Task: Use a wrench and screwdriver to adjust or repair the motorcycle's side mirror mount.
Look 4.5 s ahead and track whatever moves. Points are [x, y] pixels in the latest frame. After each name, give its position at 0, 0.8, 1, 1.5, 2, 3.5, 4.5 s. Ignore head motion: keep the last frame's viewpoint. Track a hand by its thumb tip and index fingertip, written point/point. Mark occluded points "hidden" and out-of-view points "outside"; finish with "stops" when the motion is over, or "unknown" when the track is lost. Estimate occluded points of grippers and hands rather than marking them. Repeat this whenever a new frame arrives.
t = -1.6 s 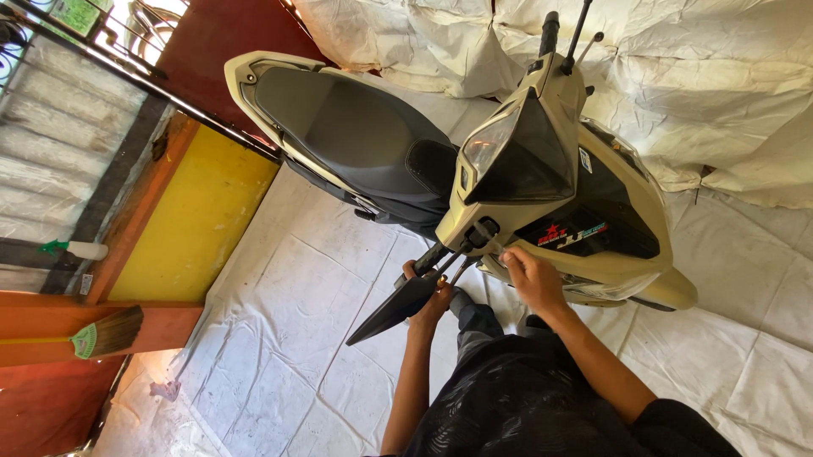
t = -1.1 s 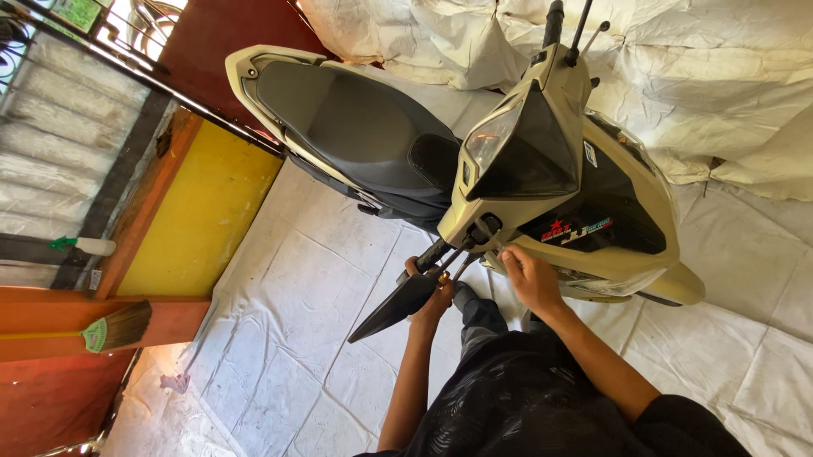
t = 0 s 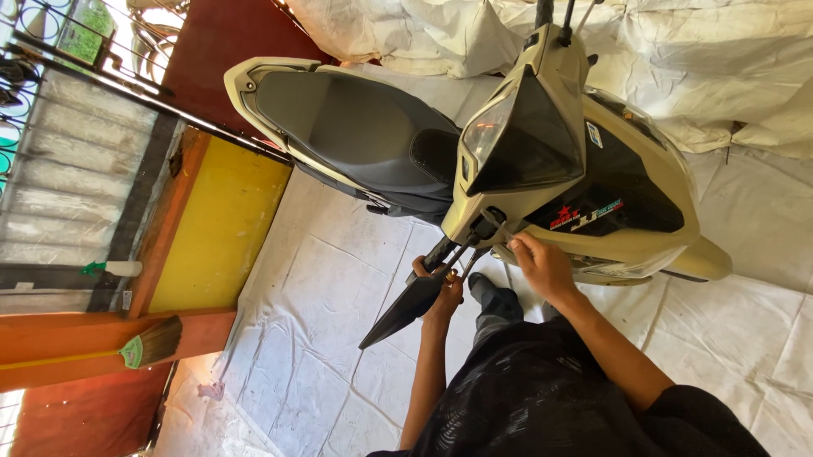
small gray brush: [500, 228] [489, 235] [492, 240] [491, 236] [485, 244] [500, 240] [512, 238]
left hand: [455, 275]/[434, 258] [445, 272]/[443, 271] [448, 273]/[446, 272] [447, 276]/[444, 275] [449, 273]/[425, 256] [460, 274]/[445, 267] [456, 287]/[453, 287]

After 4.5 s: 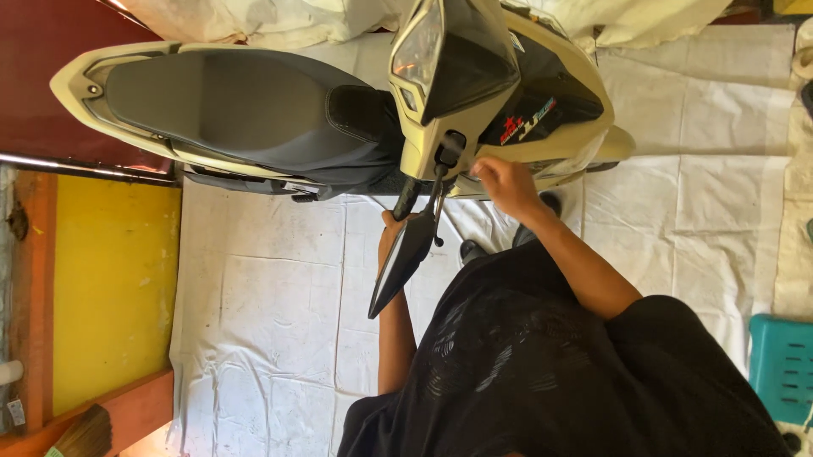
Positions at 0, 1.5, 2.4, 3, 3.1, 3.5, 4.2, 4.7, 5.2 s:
left hand: [426, 225]/[422, 228] [419, 229]/[420, 223] [429, 220]/[410, 218] [429, 219]/[409, 217] [429, 224]/[418, 222] [428, 215]/[407, 213] [432, 223]/[412, 218] [431, 215]/[402, 211] [431, 219]/[398, 214]

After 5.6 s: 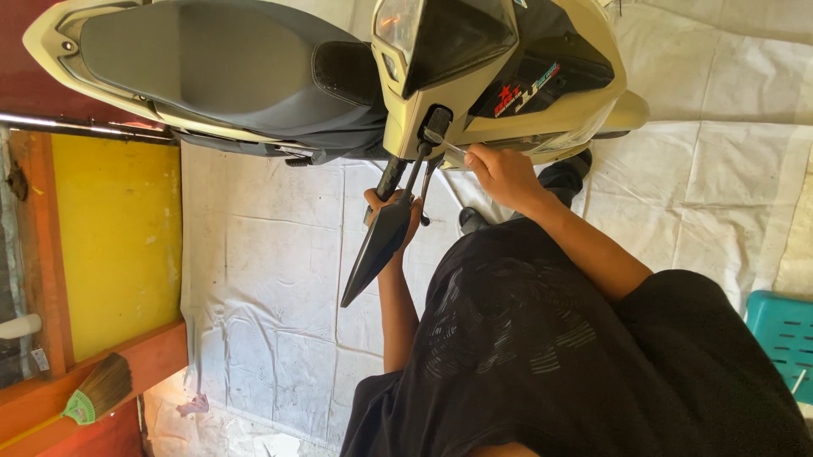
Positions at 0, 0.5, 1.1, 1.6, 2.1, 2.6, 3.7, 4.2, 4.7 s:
small gray brush: [451, 146] [458, 131] [456, 135] [456, 136] [457, 139] [459, 133] [454, 147] [450, 148] [458, 128]
left hand: [420, 205]/[408, 200] [422, 201]/[402, 198] [421, 195]/[392, 192] [419, 202]/[408, 201] [419, 202]/[408, 200] [420, 201]/[406, 199] [421, 198]/[404, 197] [421, 204]/[412, 199] [421, 201]/[412, 199]

